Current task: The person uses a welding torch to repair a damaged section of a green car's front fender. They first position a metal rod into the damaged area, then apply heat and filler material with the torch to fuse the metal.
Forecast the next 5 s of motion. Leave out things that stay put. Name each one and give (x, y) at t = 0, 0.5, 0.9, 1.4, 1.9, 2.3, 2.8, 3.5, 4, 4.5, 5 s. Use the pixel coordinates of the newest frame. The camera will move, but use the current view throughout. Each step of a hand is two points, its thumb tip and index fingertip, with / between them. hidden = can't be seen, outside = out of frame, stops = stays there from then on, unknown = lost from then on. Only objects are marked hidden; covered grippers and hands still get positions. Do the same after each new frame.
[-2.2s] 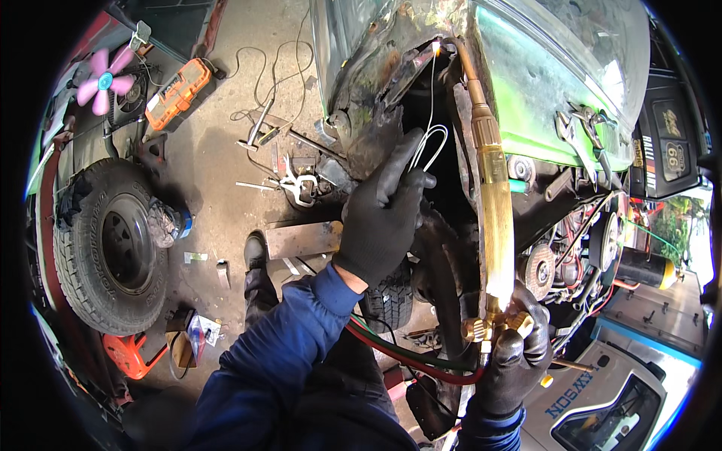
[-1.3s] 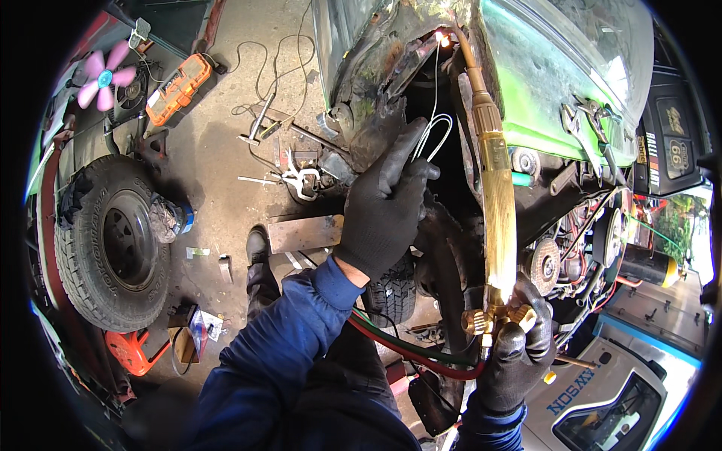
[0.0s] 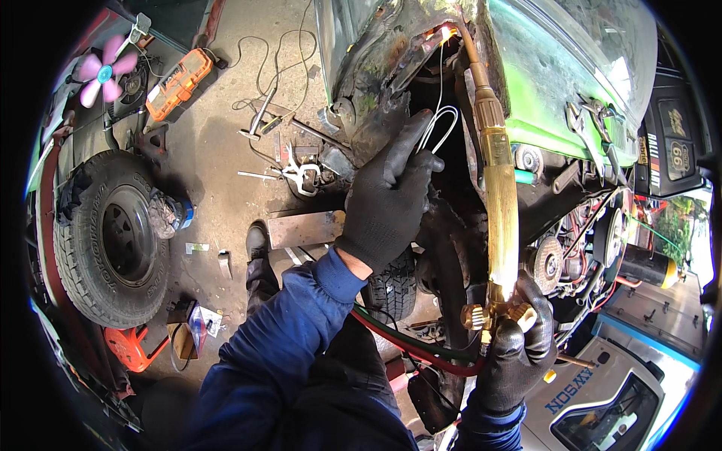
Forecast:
right hand: (503, 325)/(518, 284) (507, 326)/(522, 282) (522, 327)/(518, 282) (519, 326)/(519, 283) (513, 327)/(520, 283) (521, 330)/(521, 286) (530, 334)/(527, 290) (531, 335)/(527, 289) (521, 325)/(527, 287) (531, 332)/(526, 291) (531, 335)/(525, 290)

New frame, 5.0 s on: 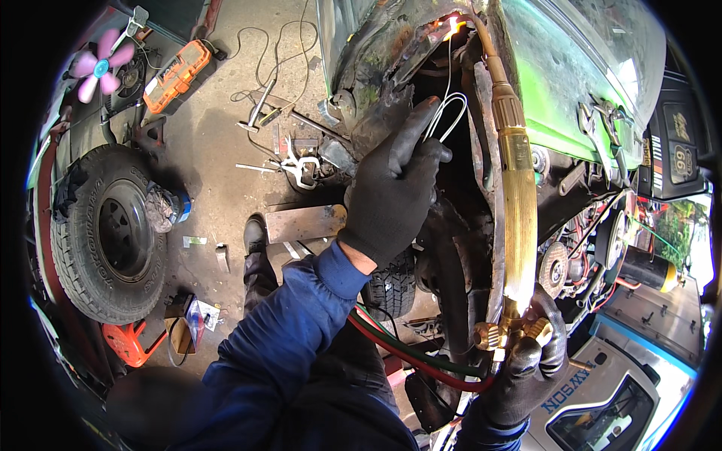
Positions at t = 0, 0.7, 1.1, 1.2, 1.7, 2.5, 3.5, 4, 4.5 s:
brass welding torch: (519, 187) (518, 187) (518, 186) (518, 186) (517, 186) (517, 187) (499, 215) (387, 321) (393, 279)
looped metal filler rod: (448, 104) (448, 103) (448, 102) (449, 101) (447, 101) (447, 100) (421, 153) (248, 260) hidden
left hand: (432, 154)/(432, 102) (431, 152)/(433, 102) (433, 153)/(432, 104) (433, 151)/(432, 101) (432, 152)/(431, 102) (432, 152)/(431, 101) (417, 183)/(413, 143) (253, 277)/(256, 276) (252, 271)/(254, 263)
right hand: (535, 350)/(529, 299) (534, 350)/(531, 299) (533, 348)/(531, 297) (533, 349)/(531, 298) (529, 343)/(531, 296) (532, 352)/(529, 299) (516, 363)/(520, 315) (450, 407)/(436, 372) (459, 414)/(440, 371)

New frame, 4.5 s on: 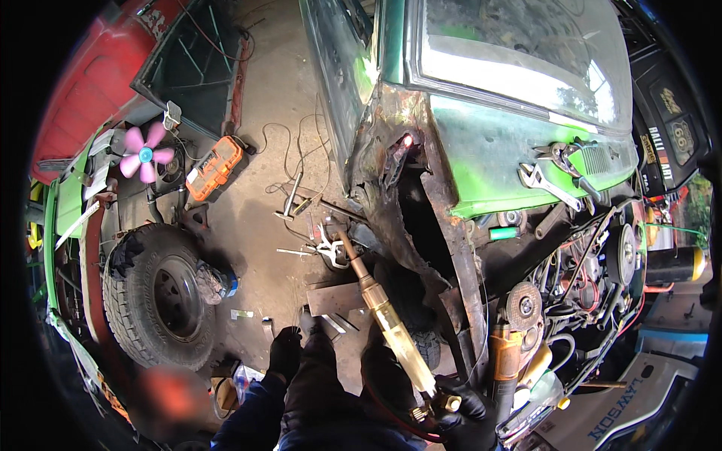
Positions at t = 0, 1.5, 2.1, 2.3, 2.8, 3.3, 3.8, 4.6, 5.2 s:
brass welding torch: (390, 325) (476, 261) (471, 251) stops
left hand: (297, 336)/(299, 330) (404, 255)/(406, 233) (403, 247)/(404, 225) (402, 245)/(404, 224) stops
right hand: (443, 418)/(434, 390) (510, 361)/(507, 331) (501, 345)/(502, 316) (492, 347)/(502, 314) stops

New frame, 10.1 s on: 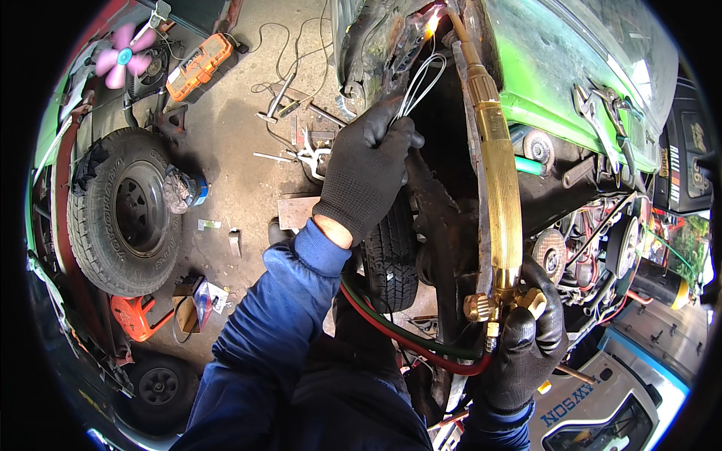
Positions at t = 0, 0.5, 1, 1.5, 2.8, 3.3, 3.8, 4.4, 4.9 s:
right hand: (508, 311)/(521, 268) (523, 311)/(520, 267) (513, 311)/(520, 265) (519, 310)/(520, 265) (509, 305)/(521, 261) (509, 303)/(520, 262) (513, 305)/(521, 262) (525, 303)/(518, 260) (516, 306)/(521, 262)

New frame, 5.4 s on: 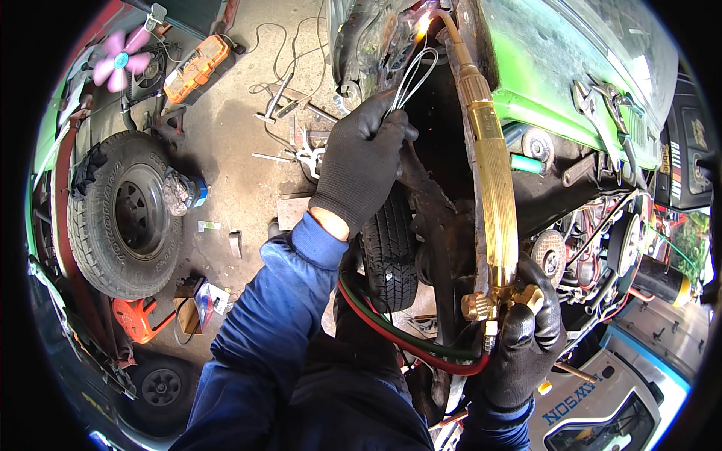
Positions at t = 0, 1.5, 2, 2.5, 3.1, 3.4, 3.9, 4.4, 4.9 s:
brass welding torch: (493, 162) (375, 261) (333, 266) (361, 256) (382, 219) (389, 201) (405, 174) (409, 165) (412, 163)
looped metal filler rod: (416, 72) (290, 186) hidden hidden (361, 113) (385, 84) (395, 78) stops
left hand: (402, 117)/(406, 101) (269, 220)/(277, 209) (202, 277)/(199, 276) (250, 228)/(253, 213) (321, 161)/(332, 144) (348, 134)/(359, 123) (363, 130)/(373, 121) stops
right hand: (515, 308)/(518, 265) (365, 393)/(384, 351) (370, 383)/(372, 337) (388, 369)/(391, 327) (344, 358)/(382, 314) (351, 339)/(386, 295) (369, 325)/(396, 277) (393, 322)/(399, 269) (391, 322)/(405, 267)

